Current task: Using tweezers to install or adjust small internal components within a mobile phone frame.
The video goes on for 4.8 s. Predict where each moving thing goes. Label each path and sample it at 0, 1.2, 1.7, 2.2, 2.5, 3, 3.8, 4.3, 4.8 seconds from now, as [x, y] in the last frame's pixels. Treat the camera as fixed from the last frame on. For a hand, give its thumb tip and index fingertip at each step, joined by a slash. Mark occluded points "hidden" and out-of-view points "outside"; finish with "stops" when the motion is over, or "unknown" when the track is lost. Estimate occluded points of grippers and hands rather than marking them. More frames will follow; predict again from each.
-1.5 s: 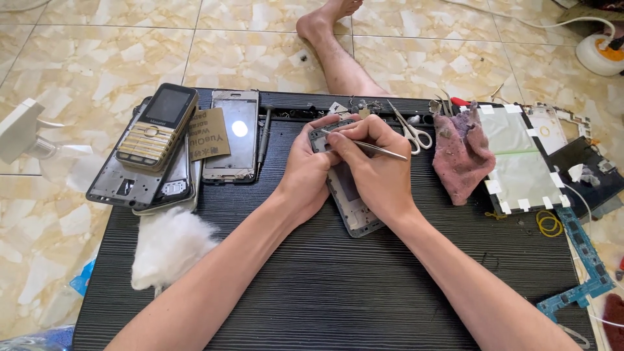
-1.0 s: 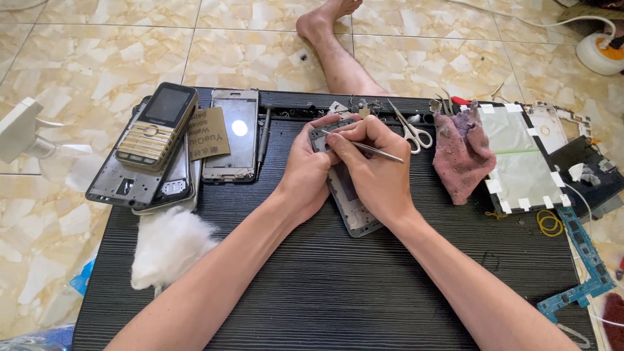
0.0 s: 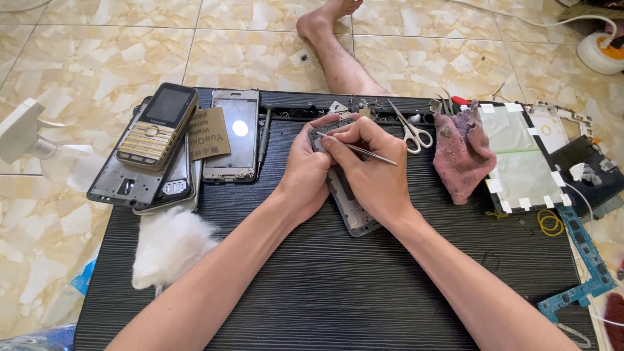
straight metal tweezers: [361, 150] [371, 145] [370, 146] [376, 145] [375, 145] [387, 138] [372, 145] stops
right hand: [326, 139]/[332, 144] [339, 134]/[345, 138] [336, 135]/[343, 141] [342, 131]/[347, 138] [341, 131]/[347, 139] [348, 127]/[356, 136] [342, 132]/[348, 137] stops

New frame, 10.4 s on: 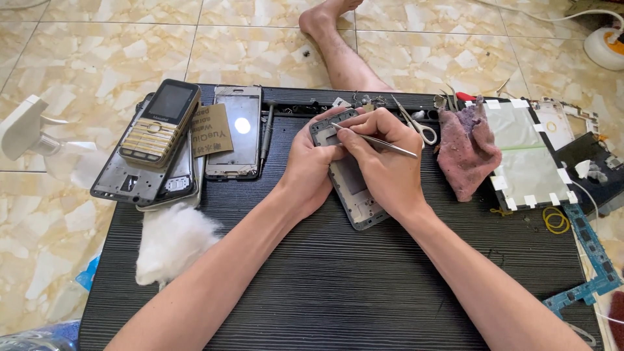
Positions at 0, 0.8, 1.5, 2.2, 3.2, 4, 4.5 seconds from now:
gray phone frame: [351, 171] [351, 172] [353, 173] [353, 174] [354, 174] [355, 177] [354, 183]
left hand: [351, 153]/[344, 103] [354, 156]/[345, 104] [353, 160]/[343, 110] [350, 170]/[349, 106] [351, 168]/[350, 110] [351, 171]/[355, 113] [349, 179]/[358, 130]
right hand: [349, 130]/[351, 134] [332, 133]/[339, 138] [329, 137]/[338, 142] [339, 132]/[342, 139] [331, 135]/[337, 140] [337, 134]/[344, 137] [336, 140]/[345, 146]

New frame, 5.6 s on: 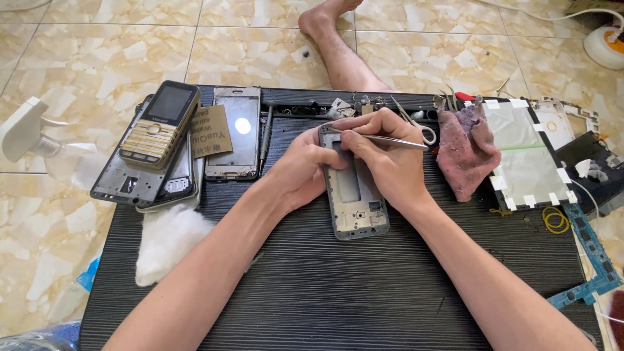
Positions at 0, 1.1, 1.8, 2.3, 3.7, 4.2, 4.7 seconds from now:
left hand: [345, 173]/[350, 136] [360, 146]/[354, 115] [358, 147]/[354, 118] [359, 145]/[354, 118] stops
right hand: [342, 133]/[351, 141] [344, 126]/[359, 135] [338, 135]/[347, 144] [339, 134]/[351, 139] [351, 129]/[361, 128] stops

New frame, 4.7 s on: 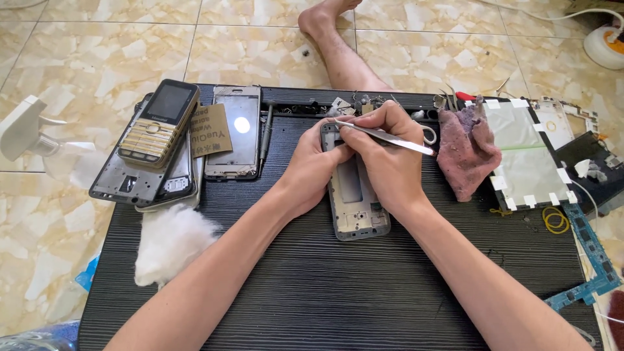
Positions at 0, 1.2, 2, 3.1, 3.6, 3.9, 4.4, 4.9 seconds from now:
straight metal tweezers: [385, 137] [390, 128] [383, 135] [390, 135] [399, 123] stops
left hand: [359, 147]/[359, 121] [361, 153]/[354, 124] [362, 149]/[355, 124] [363, 150]/[356, 126] [349, 126]/[345, 110] [329, 108]/[341, 121] [330, 112]/[335, 122] [327, 111]/[334, 119]
right hand: [352, 129]/[361, 127] [343, 124]/[356, 127] [342, 130]/[352, 135] [344, 124]/[357, 131] [361, 113]/[373, 120] [357, 123]/[371, 122] stops

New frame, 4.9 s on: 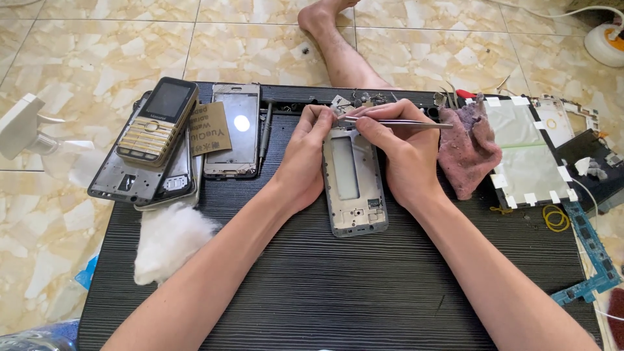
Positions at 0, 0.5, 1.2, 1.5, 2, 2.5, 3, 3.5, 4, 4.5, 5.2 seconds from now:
straight metal tweezers: [397, 122] [387, 135] [384, 137] [384, 136] [391, 132] [388, 133] [393, 134] [382, 143] [371, 148] [372, 146] [382, 138]
left hand: [326, 109]/[333, 116] [353, 160]/[353, 113] [355, 156]/[353, 111] [354, 157]/[352, 111] [345, 138]/[349, 108] [332, 107]/[336, 124] [322, 106]/[330, 115] [350, 160]/[358, 111] [356, 160]/[357, 112] stops
right hand: [354, 121]/[367, 121] [347, 130]/[360, 130] [340, 133]/[354, 131] [341, 131]/[355, 130] [349, 123]/[363, 125] [346, 128]/[363, 123] [341, 124]/[361, 123] [339, 130]/[349, 130] [334, 135]/[341, 139] [333, 131]/[341, 134] [340, 128]/[349, 131]

